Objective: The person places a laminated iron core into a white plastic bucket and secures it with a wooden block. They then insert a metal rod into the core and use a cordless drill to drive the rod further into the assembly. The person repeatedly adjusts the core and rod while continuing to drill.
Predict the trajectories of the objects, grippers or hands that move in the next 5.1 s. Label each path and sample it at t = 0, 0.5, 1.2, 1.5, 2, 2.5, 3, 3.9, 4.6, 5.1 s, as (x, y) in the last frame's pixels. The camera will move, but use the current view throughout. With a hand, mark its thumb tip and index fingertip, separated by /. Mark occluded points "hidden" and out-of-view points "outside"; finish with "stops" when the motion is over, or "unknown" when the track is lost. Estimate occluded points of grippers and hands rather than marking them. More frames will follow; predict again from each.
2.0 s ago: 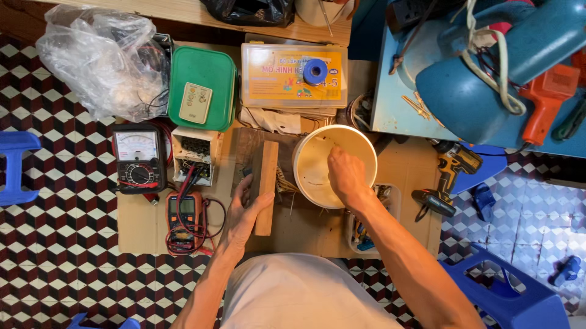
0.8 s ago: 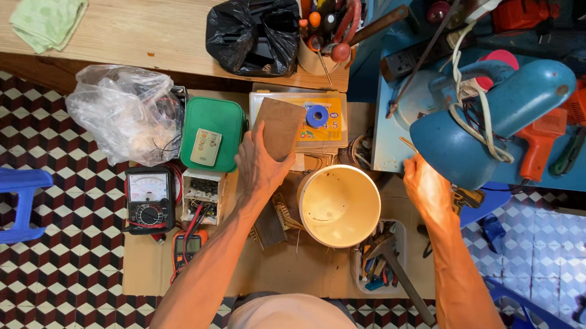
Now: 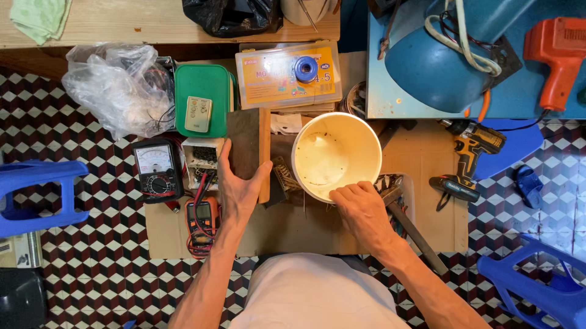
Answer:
white plastic bucket: (336, 157) (327, 158) (337, 165) (418, 214) (457, 278) (470, 296) (476, 302) (357, 219) (325, 212) (352, 214)
wooden block: (249, 154) (253, 177) (261, 171) (297, 168) (314, 157) (304, 148) (307, 134) stops
left hand: (269, 166)/(227, 141) (269, 190)/(226, 169) (275, 187)/(234, 161) (300, 194)/(274, 149) (303, 171)/(312, 132) (295, 164)/(304, 127) (385, 276)/(395, 259) (293, 232)/(308, 229) (258, 213)/(281, 201) (286, 208)/(306, 201)
right hand: (341, 208)/(334, 198) (339, 204)/(332, 198) (346, 217)/(340, 212) (387, 266)/(385, 252) (423, 325)/(425, 314) outside outside (374, 295)/(373, 282) (314, 291)/(312, 284) (344, 291)/(343, 283)

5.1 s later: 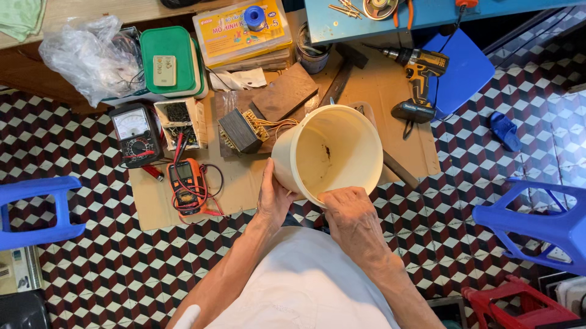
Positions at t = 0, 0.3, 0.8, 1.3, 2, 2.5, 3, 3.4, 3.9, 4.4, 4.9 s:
white plastic bucket: (330, 155) (316, 158) (292, 157) (301, 143) (322, 151) (320, 135) (266, 115) (275, 93) (319, 81) (296, 77) (350, 91)
left hand: (269, 157)/(290, 157) (258, 162)/(284, 154) (239, 155)/(267, 143) (251, 152)/(279, 152) (278, 179)/(281, 167) (268, 159)/(284, 167) (222, 152)/(240, 154) (252, 151)/(255, 151) (250, 158)/(242, 147) (290, 138)/(286, 131) (285, 130)/(274, 89)
right hand: (327, 210)/(324, 201) (319, 213)/(311, 205) (294, 212)/(281, 199) (292, 196)/(283, 184) (320, 195)/(319, 185) (328, 186)/(323, 177) (270, 155)/(263, 148) (287, 144)/(275, 132) (324, 131)/(312, 121) (309, 129)/(297, 116) (349, 140)/(345, 131)

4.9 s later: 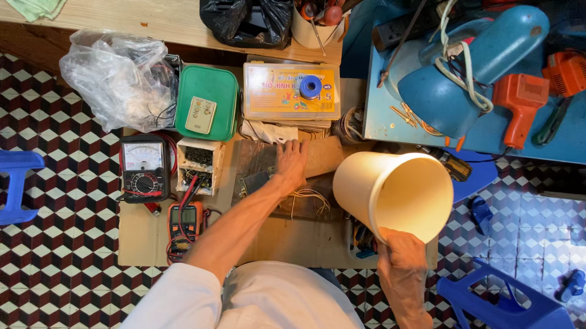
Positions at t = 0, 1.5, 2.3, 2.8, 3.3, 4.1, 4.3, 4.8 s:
white plastic bucket: (396, 196) (328, 175) stops
wooden block: (316, 156) (351, 170) (345, 178) (335, 177) stops
wooden-handled hammer: (403, 281) (403, 281) (380, 243) (411, 222) (421, 236) (397, 232) stops
bunch of long metal bolts: (404, 114) (404, 114) (404, 114) (404, 114) (404, 114) (404, 114) (404, 114) (392, 123)
left hand: (302, 181)/(303, 139) (319, 197)/(321, 154) (319, 200)/(317, 145) (328, 264)/(320, 242) (338, 269)/(326, 247) (338, 253)/(331, 231) (336, 249)/(330, 227) (336, 245)/(330, 224)
right hand: (382, 243)/(382, 234) (329, 258)/(337, 239) (379, 255)/(395, 243) (396, 235)/(401, 233) (404, 204)/(408, 195) (399, 117)/(399, 111) (397, 119)/(398, 112) (394, 125)/(395, 118)

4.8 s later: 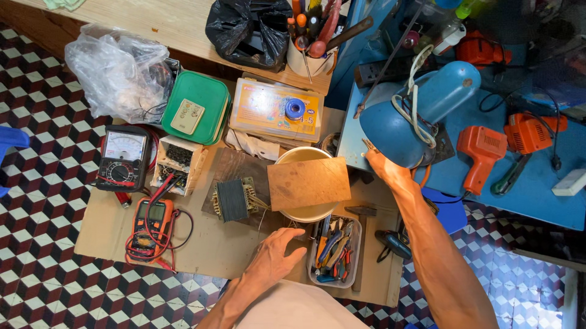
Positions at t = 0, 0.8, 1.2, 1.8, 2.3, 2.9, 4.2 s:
bunch of long metal bolts: (369, 146) (306, 222) (305, 234) (251, 277) (234, 231) (253, 227) hidden
single long metal bolt: hidden hidden (316, 222) (288, 257) (269, 234) hidden (359, 198)
left hand: (302, 251)/(300, 231) (299, 209)/(312, 206) (294, 216)/(307, 215) (260, 266)/(264, 268) (240, 226)/(237, 217) (259, 224)/(252, 211) (380, 145)/(389, 138)
right hand: (372, 149)/(373, 144) (307, 230)/(308, 220) (314, 228)/(313, 223) (290, 252)/(285, 243) (271, 227)/(271, 211) (278, 220)/(282, 206) (376, 194)/(376, 190)

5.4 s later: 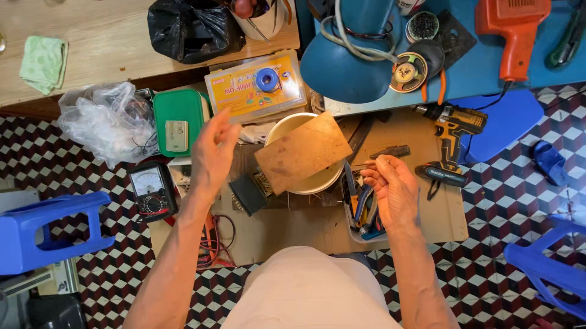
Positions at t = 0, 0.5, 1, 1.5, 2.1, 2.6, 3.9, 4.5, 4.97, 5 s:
laminated iron transformer core: (250, 193) (250, 193) (247, 195) (243, 196) (255, 201) (255, 199) (258, 192) (264, 195) (273, 195) (274, 195)
single long metal bolt: (363, 164) (314, 203) (301, 229) (300, 229) (292, 230) (292, 219) hidden (365, 79) stops
left hand: (238, 131)/(227, 112) (260, 202)/(228, 187) (263, 196)/(231, 199) (259, 198)/(231, 201) (235, 205)/(259, 188) (240, 192)/(262, 183) (236, 193)/(262, 179) (260, 186)/(276, 177) (272, 186)/(280, 182) (274, 186)/(280, 182)
right hand: (384, 163)/(381, 160) (334, 193)/(333, 193) (314, 220)/(313, 221) (312, 221)/(311, 221) (308, 233)/(309, 230) (300, 233)/(304, 222) (391, 104)/(394, 90) (264, 220)/(285, 196) (271, 217)/(291, 196) (271, 217)/(292, 196)

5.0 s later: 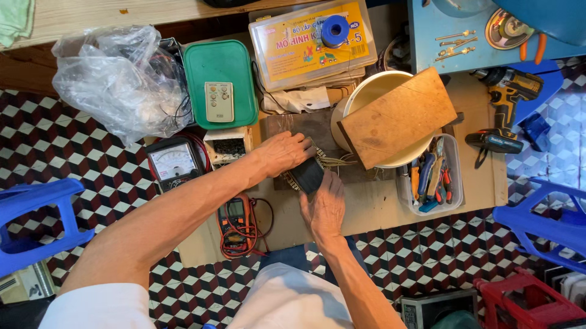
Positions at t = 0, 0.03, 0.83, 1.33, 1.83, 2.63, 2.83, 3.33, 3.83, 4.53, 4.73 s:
laminated iron transformer core: (307, 171) (307, 171) (294, 184) (285, 244) (406, 107) (392, 108) (393, 107) (423, 105) (419, 103) stops
left hand: (294, 161)/(302, 155) (295, 160)/(302, 155) (266, 186)/(286, 163) (261, 277)/(249, 229) (380, 148)/(368, 106) (374, 146)/(357, 100) (375, 147)/(364, 93) (430, 144)/(408, 69) (434, 139)/(410, 71) (425, 135)/(407, 74) (426, 134)/(409, 70)
right hand: (302, 194)/(326, 170) (303, 194)/(327, 170) (299, 211)/(315, 179) (336, 263)/(316, 218) (454, 119)/(415, 57) (460, 102)/(475, 43) (484, 44)/(490, 23) (464, 16)/(455, 3) (456, 33)/(453, 14) (454, 34)/(455, 17) (464, 42)/(466, 22)

